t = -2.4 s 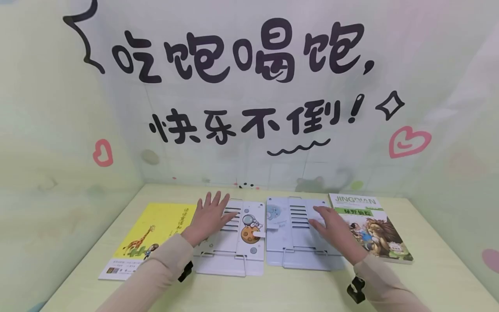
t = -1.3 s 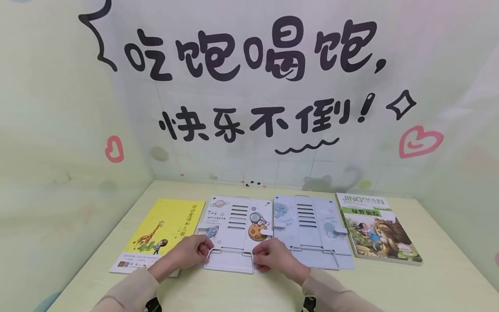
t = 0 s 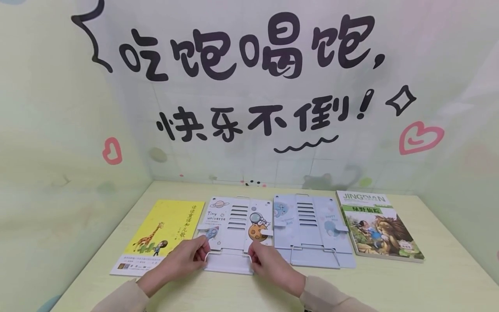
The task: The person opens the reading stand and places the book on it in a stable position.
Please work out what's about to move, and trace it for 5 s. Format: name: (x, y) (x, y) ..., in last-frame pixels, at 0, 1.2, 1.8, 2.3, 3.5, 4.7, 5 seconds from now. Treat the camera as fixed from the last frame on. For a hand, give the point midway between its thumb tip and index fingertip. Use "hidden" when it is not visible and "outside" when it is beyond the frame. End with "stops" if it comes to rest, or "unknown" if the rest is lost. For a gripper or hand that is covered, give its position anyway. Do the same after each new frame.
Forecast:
left hand: (201, 259) (194, 216) (198, 214) (199, 216) (195, 209) (188, 200) (203, 187)
right hand: (244, 261) (272, 217) (267, 218) (267, 219) (264, 214) (265, 217) (265, 219)

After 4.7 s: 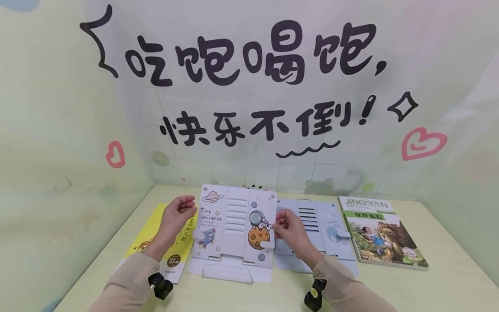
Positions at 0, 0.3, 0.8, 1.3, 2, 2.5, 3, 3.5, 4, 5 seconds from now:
white astronaut-print reading stand: (235, 230) (235, 232) (235, 233) (233, 234) (227, 239) (221, 250) (217, 255) (218, 254) (224, 245) (219, 245)
left hand: (190, 203) (206, 190) (239, 190) (241, 193) (231, 205) (222, 218) (218, 222) (220, 221) (220, 207) (216, 203)
right hand: (267, 222) (267, 224) (268, 227) (269, 227) (272, 219) (265, 218) (262, 223) (264, 221) (273, 218) (276, 235)

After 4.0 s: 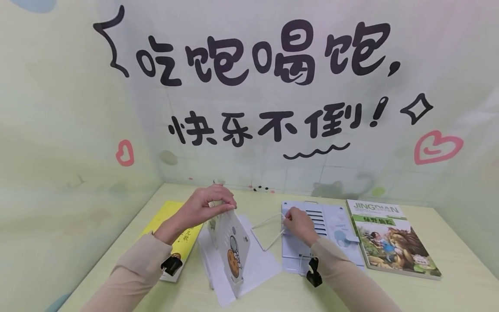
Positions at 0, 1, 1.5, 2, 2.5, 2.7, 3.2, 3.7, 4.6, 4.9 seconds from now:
left hand: (227, 208) (223, 203) (223, 204) (230, 205) (236, 207) (239, 207) (243, 208) (249, 210) stops
right hand: (279, 220) (282, 237) (259, 250) (250, 260) (252, 265) (252, 265) (252, 265) stops

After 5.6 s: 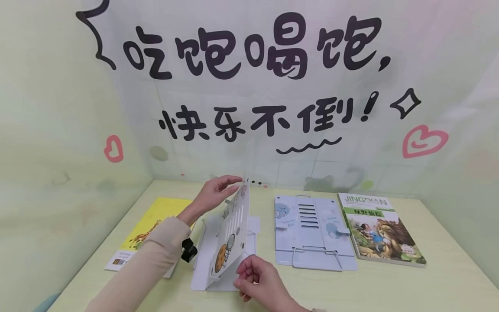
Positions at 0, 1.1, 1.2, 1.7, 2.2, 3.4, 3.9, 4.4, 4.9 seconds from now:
white astronaut-print reading stand: (231, 238) (232, 235) (232, 233) (232, 225) (231, 218) (228, 209) (230, 206) stops
left hand: (234, 184) (230, 193) (228, 192) (215, 188) (201, 190) (187, 198) stops
right hand: (229, 277) (222, 259) (225, 258) (247, 243) (255, 227) (259, 199) (259, 197) (260, 196) (244, 199)

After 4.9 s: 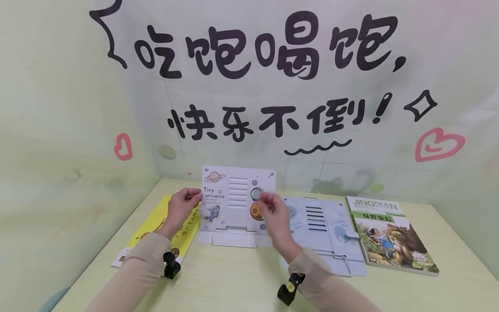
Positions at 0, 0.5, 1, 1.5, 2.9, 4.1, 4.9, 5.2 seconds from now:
yellow book with giraffe cover: (161, 230) (161, 230) (161, 230) (161, 233) (161, 228) (226, 166) (234, 193) (235, 197)
left hand: (194, 193) (151, 209) (138, 219) (142, 219) (123, 217) (187, 162) (199, 187) (199, 191)
right hand: (251, 200) (196, 248) (190, 245) (186, 243) (181, 242) (252, 179) (256, 201) (257, 203)

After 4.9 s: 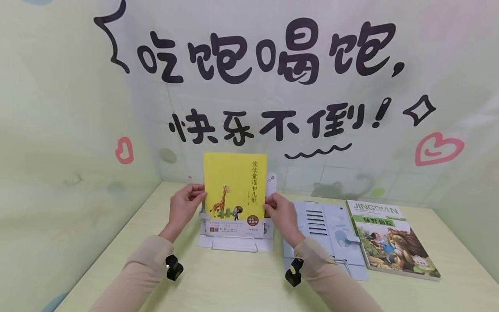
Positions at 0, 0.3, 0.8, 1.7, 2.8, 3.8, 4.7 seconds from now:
left hand: (199, 190) (200, 194) (201, 196) (253, 215) (295, 262) stops
right hand: (257, 204) (257, 207) (258, 208) (326, 222) (341, 263) (340, 265) (341, 268)

